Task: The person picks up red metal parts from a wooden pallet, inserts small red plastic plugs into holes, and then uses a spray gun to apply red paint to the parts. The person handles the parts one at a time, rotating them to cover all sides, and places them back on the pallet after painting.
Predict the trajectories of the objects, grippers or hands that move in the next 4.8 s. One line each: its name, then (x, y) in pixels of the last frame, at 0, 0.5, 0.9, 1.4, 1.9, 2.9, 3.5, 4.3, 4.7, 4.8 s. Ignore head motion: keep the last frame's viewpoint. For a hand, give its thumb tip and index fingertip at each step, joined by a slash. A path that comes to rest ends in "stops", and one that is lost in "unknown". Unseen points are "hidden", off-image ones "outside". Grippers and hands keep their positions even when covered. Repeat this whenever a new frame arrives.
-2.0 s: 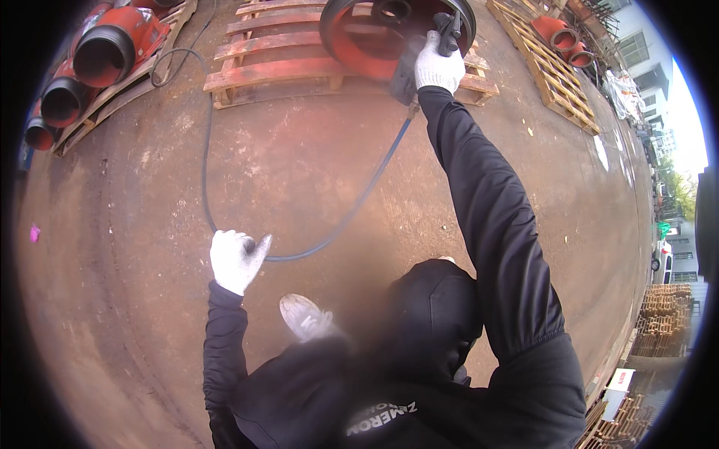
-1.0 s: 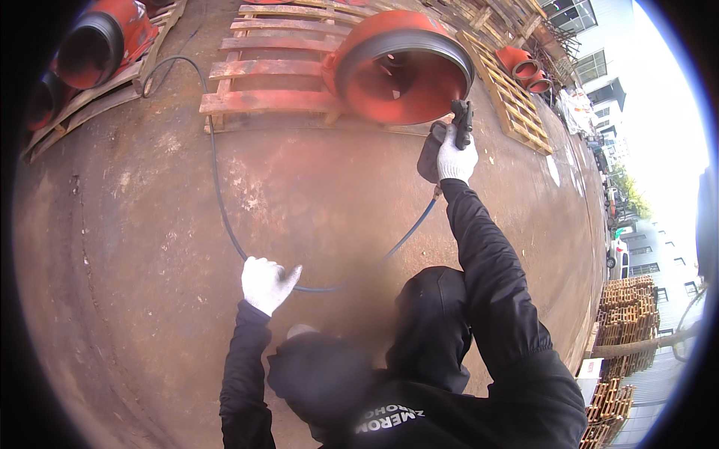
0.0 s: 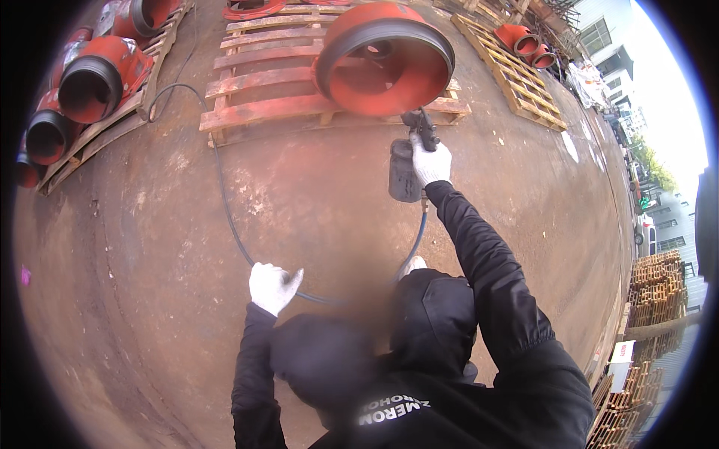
dark paint spray gun with canister: (413, 147) (428, 134) (395, 142) (399, 123) (406, 111) (393, 103) (389, 113) (452, 127) (560, 162) (593, 168)
long blue-gray air hose: (252, 263) (252, 264) (246, 266) (239, 270) (237, 272) (235, 276) (213, 270) (148, 335) hidden hidden
left hand: (300, 272)/(282, 287) (300, 271)/(283, 289) (294, 275)/(278, 292) (286, 275)/(272, 294) (283, 273)/(272, 293) (274, 280)/(265, 299) (260, 275)/(245, 295) (252, 362)/(222, 403) (141, 425)/outside unknown
right hand: (416, 134)/(421, 137) (427, 129)/(430, 133) (395, 134)/(396, 137) (397, 116)/(400, 122) (405, 101)/(407, 102) (393, 101)/(387, 94) (386, 107)/(383, 109) (455, 119)/(445, 129) (577, 146)/(555, 164) (607, 152)/(588, 166)

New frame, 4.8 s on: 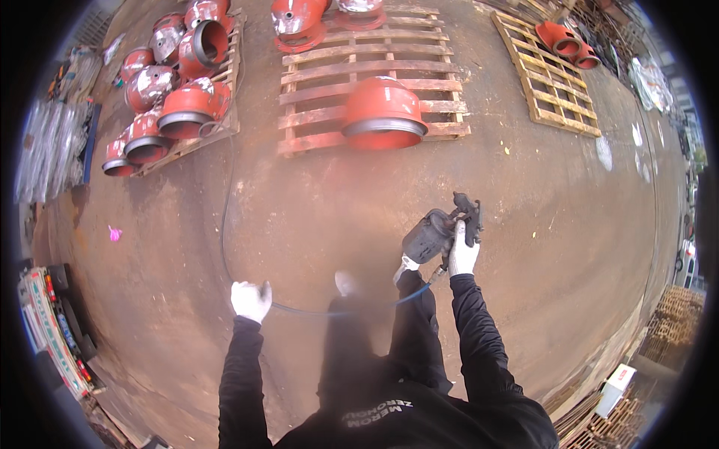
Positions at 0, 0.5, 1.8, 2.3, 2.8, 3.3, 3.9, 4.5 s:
dark paint spray gun with canister: (447, 228) (529, 199) (496, 89) (468, 95) (470, 97) (481, 91) (479, 85) (460, 83)
long blue-gray air hose: (231, 281) (284, 292) (533, 88) (550, 112) (549, 109) (547, 109) (542, 122) (537, 120)
left hand: (265, 283)/(259, 299) (271, 274)/(261, 284) (543, 87)/(523, 88) (557, 111)/(543, 113) (556, 107)/(541, 111) (556, 104)/(540, 114) (550, 119)/(532, 125) (546, 116)/(528, 123)
right hand: (460, 222)/(454, 224) (557, 193)/(547, 190) (498, 85)/(493, 89) (473, 95)/(465, 93) (475, 95)/(463, 94) (487, 95)/(480, 93) (486, 90)/(478, 87) (468, 87)/(457, 86)

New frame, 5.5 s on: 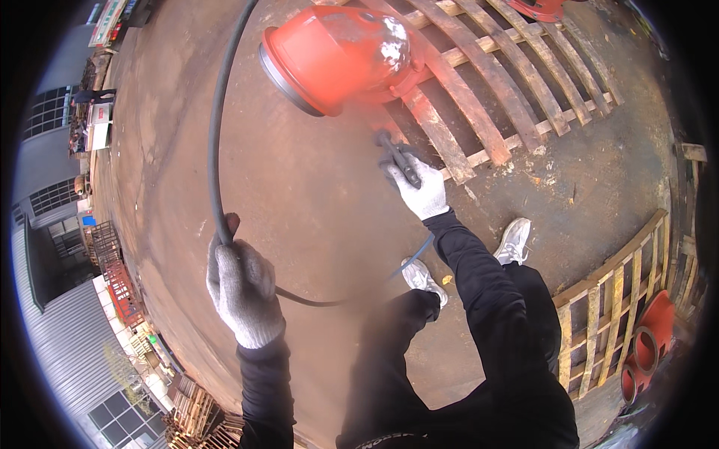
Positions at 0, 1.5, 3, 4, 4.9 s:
dark paint spray gun with canister: (398, 161) (395, 145) (440, 158) (480, 107) (465, 108)
long blue-gray air hose: (222, 230) (256, 190) (268, 191) (247, 173) (242, 109)
left hand: (217, 244)/(230, 213) (256, 206)/(267, 172) (261, 204)/(274, 177) (248, 200)/(263, 149) (214, 125)/(259, 95)
right hand: (394, 171)/(391, 159) (391, 151)/(399, 150) (433, 161)/(442, 149) (472, 123)/(475, 111) (464, 118)/(468, 98)

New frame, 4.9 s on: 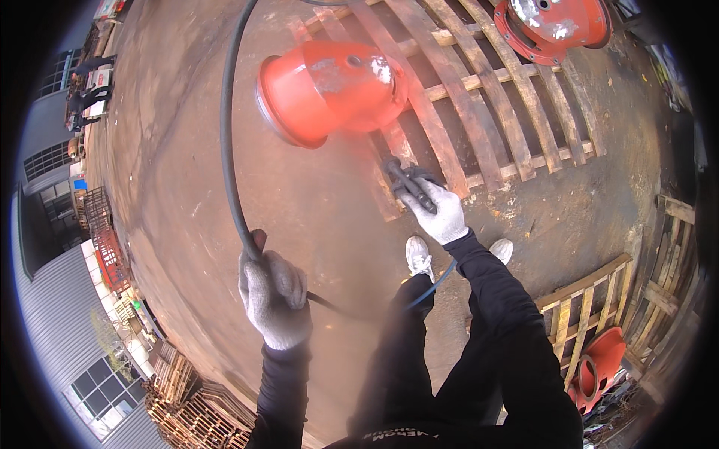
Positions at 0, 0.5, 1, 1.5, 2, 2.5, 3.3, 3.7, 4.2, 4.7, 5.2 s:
dark paint spray gun with canister: (410, 185) (429, 138) (472, 117) (476, 126) (476, 132) (480, 109) (483, 37) (464, 35) (446, 42) (449, 11) (444, 13)
long blue-gray air hose: (250, 249) (258, 269) (352, 245) (402, 194) (425, 163) (468, 136) outside outside outside outside outside
left hand: (241, 268)/(257, 230) (255, 294)/(265, 243) (364, 265)/(349, 213) (416, 218)/(401, 173) (438, 184)/(420, 145) (488, 158)/(458, 123) outside outside outside outside outside
right hand: (407, 194)/(416, 176) (427, 156)/(426, 139) (469, 127)/(469, 114) (477, 129)/(474, 118) (481, 135)/(477, 124) (483, 106)/(482, 104) (487, 43)/(478, 39) (469, 38)/(458, 32) (452, 47)/(445, 42) (452, 13)/(446, 14) (446, 14)/(445, 16)

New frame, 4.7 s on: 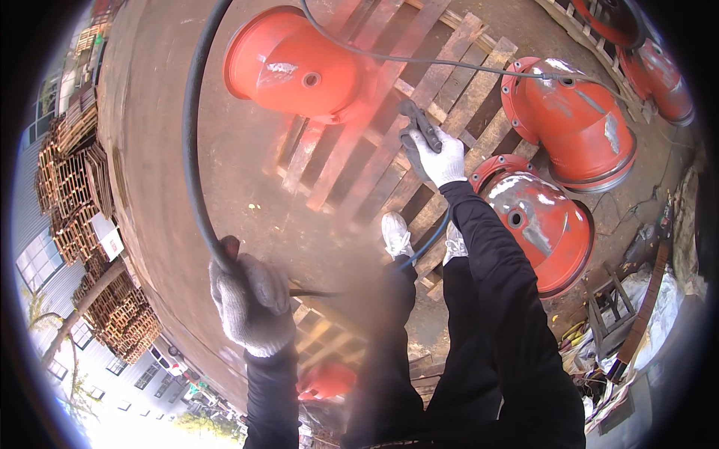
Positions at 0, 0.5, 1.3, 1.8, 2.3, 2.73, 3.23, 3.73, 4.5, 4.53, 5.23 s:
dark paint spray gun with canister: (418, 131) (431, 120) (379, 115) (320, 127) (278, 131) (247, 106) (238, 105) (282, 89) (290, 39) (297, 36) (370, 52)
long blue-gray air hose: (221, 258) (265, 217) (418, 282) (297, 351) (246, 387) (158, 358) (151, 339) (176, 368) outside outside (572, 32)
left hand: (213, 282)/(231, 234) (254, 239)/(273, 190) (387, 333)/(402, 266) (294, 378)/(278, 321) (253, 386)/(231, 365) (183, 367)/(145, 330) (180, 355)/(138, 323) (204, 376)/(156, 344) (415, 130)/outside (436, 109)/outside (550, 109)/outside
right hand: (409, 139)/(417, 128) (425, 125)/(432, 121) (378, 120)/(385, 108) (320, 127)/(326, 112) (276, 132)/(287, 118) (237, 106)/(252, 97) (223, 104)/(244, 91) (269, 93)/(287, 80) (280, 34)/(299, 30) (279, 37)/(297, 32) (363, 55)/(375, 47)

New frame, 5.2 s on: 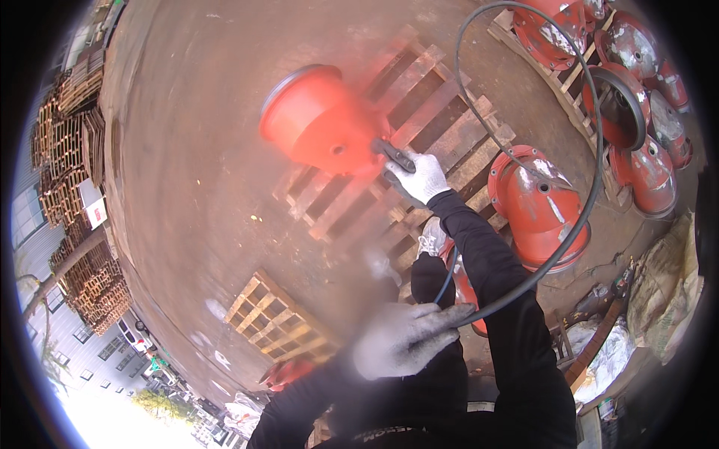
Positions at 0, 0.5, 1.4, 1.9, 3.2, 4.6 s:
dark paint spray gun with canister: (394, 159) (472, 174) hidden hidden outside (413, 63)
long blue-gray air hose: (474, 317) (316, 18) hidden hidden hidden (587, 56)
left hand: (452, 333)/(475, 303) (288, 50)/(307, 27) unknown
right hand: (389, 164)/(399, 152) (474, 186)/(479, 172) unknown

